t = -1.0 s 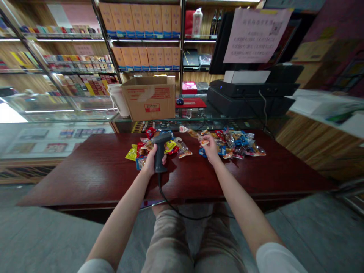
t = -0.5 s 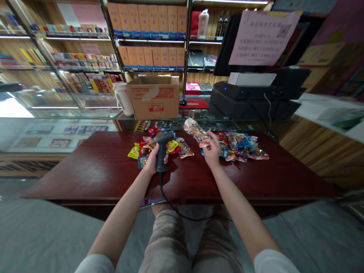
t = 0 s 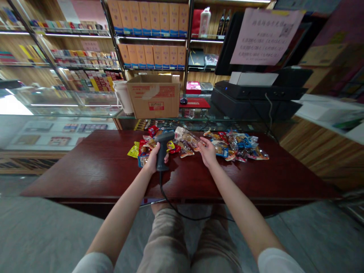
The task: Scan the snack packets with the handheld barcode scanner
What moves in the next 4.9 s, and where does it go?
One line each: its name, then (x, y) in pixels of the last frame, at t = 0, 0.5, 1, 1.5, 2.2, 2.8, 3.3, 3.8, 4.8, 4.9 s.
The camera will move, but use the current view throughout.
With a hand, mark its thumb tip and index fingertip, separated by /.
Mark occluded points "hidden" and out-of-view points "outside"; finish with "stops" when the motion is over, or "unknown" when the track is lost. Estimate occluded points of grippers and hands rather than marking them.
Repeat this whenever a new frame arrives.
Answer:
handheld barcode scanner: (163, 148) (163, 147) (163, 148) (161, 147) (161, 147) (162, 146) (164, 148) (163, 147) (141, 143) (144, 145)
clear packet of brown snack: (188, 139) (190, 135) (189, 134) (207, 133) (205, 142) hidden hidden hidden hidden hidden
clear packet of brown snack: (185, 150) (185, 150) (185, 150) (185, 150) (185, 147) (191, 138) (188, 140) (190, 139) (206, 136) (207, 137)
left hand: (160, 140)/(167, 151) (160, 139)/(167, 150) (161, 139)/(169, 148) (156, 138)/(166, 146) (158, 137)/(167, 146) (160, 139)/(169, 147) (161, 140)/(170, 148) (161, 139)/(169, 148) (139, 134)/(148, 142) (142, 136)/(150, 143)
right hand: (197, 142)/(201, 138) (198, 142)/(203, 141) (198, 143)/(203, 141) (212, 139)/(214, 136) (184, 153)/(189, 152) (195, 148)/(200, 146) (194, 149)/(198, 148) (195, 149)/(199, 147) (197, 146)/(194, 142) (189, 147)/(186, 144)

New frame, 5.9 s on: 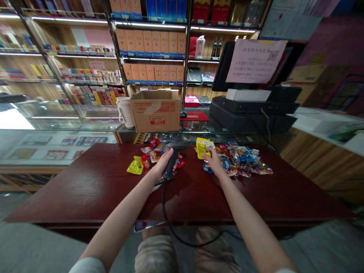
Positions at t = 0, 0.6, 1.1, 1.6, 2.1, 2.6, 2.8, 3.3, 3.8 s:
handheld barcode scanner: (172, 156) (179, 160) (154, 155) (145, 154) (146, 154) (162, 155) (175, 156) (178, 156) (175, 157)
yellow snack packet: (203, 148) (197, 156) (216, 149) (217, 156) stops
blue-edged snack packet: (169, 149) (169, 149) (169, 149) (169, 149) (174, 147) (200, 149) (202, 150) (200, 152) (199, 153)
left hand: (172, 147)/(180, 157) (180, 152)/(186, 160) (153, 141)/(162, 149) (144, 145)/(151, 154) (144, 146)/(154, 154) (163, 146)/(171, 155) (176, 146)/(183, 155) (179, 147)/(185, 153) (175, 148)/(183, 156)
right hand: (202, 153)/(205, 152) (199, 159)/(200, 158) (215, 153)/(217, 148) (182, 152)/(184, 151) (175, 153)/(178, 149) (205, 150)/(203, 148) (206, 150)/(205, 148) (203, 152)/(201, 148) (202, 153)/(201, 149)

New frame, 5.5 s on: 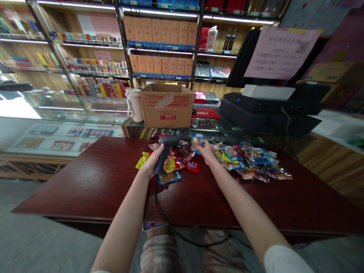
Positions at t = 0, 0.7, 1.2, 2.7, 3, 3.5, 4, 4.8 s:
handheld barcode scanner: (164, 152) (174, 156) (180, 160) (162, 152) (163, 151) (171, 154) (175, 155) (175, 157)
blue-edged snack packet: (197, 143) (206, 145) (207, 147) hidden hidden hidden hidden hidden
clear packet of dark snack: (184, 148) (184, 148) hidden hidden (184, 145) (219, 145) (210, 148) (204, 151)
left hand: (165, 142)/(172, 148) (175, 147)/(183, 157) (182, 152)/(187, 160) (165, 142)/(169, 150) (164, 141)/(170, 150) (173, 145)/(180, 154) (175, 147)/(183, 151) (175, 147)/(183, 151)
right hand: (194, 146)/(199, 143) (205, 149)/(209, 146) (206, 146)/(209, 143) unknown

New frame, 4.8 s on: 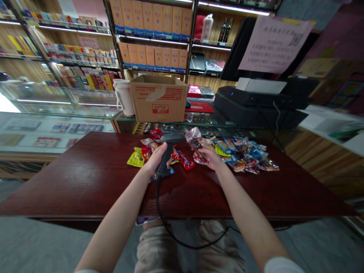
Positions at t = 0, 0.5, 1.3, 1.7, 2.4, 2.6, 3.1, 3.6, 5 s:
handheld barcode scanner: (167, 152) (155, 146) (162, 148) (167, 150) (170, 151) (169, 151) (152, 146) (155, 149) (156, 146)
clear packet of dark snack: (196, 145) (227, 135) (229, 143) hidden hidden hidden hidden hidden hidden
red snack packet: (185, 160) (185, 160) (187, 151) (205, 141) (196, 147) (196, 146) (230, 133) (238, 146) (238, 146)
left hand: (167, 142)/(176, 146) (155, 136)/(163, 143) (162, 139)/(170, 147) (168, 142)/(175, 150) (171, 145)/(176, 148) (170, 143)/(175, 148) (154, 135)/(157, 142) (159, 139)/(160, 145) (155, 134)/(165, 143)
right hand: (198, 150)/(196, 147) (230, 142)/(230, 137) (188, 157)/(189, 151) (205, 138)/(197, 141) (196, 145)/(190, 148) (196, 145)/(193, 148) (223, 140)/(232, 135) (204, 145)/(201, 142) (194, 147)/(190, 145)

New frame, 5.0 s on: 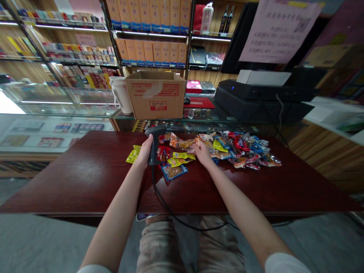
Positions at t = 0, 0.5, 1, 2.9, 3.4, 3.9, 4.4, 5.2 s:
handheld barcode scanner: (154, 143) (157, 144) (162, 146) hidden (170, 151) (185, 145) (195, 148) (162, 151)
clear packet of orange snack: (183, 143) (191, 134) (194, 133) (238, 137) (238, 137) hidden hidden hidden
narrow yellow snack packet: (184, 155) (184, 155) (184, 155) (190, 144) (190, 145) (232, 131) (245, 138) (249, 142)
yellow snack packet: (176, 162) (176, 162) (176, 162) (176, 162) (176, 162) (176, 162) (176, 162) (189, 159)
left hand: (152, 132)/(163, 140) (155, 133)/(167, 143) (164, 138)/(170, 144) unknown
right hand: (192, 144)/(189, 142) (202, 143)/(192, 137) (203, 142)/(193, 138) (191, 149)/(192, 142) (190, 149)/(190, 141) (230, 135)/(233, 131) (239, 140)/(241, 133) (189, 160)/(195, 153)

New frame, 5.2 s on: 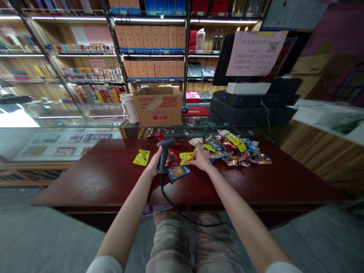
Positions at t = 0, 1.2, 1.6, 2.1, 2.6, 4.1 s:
handheld barcode scanner: (164, 152) (169, 157) (169, 157) (170, 158) (173, 159) (167, 155)
yellow snack packet: (187, 158) (204, 148) (202, 147) (195, 152) (195, 152) (210, 147)
left hand: (161, 146)/(173, 154) (168, 147)/(178, 157) (168, 148)/(178, 157) (170, 149)/(181, 158) (172, 151)/(182, 159) (166, 147)/(175, 155)
right hand: (189, 161)/(194, 154) (207, 150)/(209, 143) (203, 150)/(206, 145) (196, 154)/(202, 145) (195, 155)/(201, 145) (209, 150)/(212, 145)

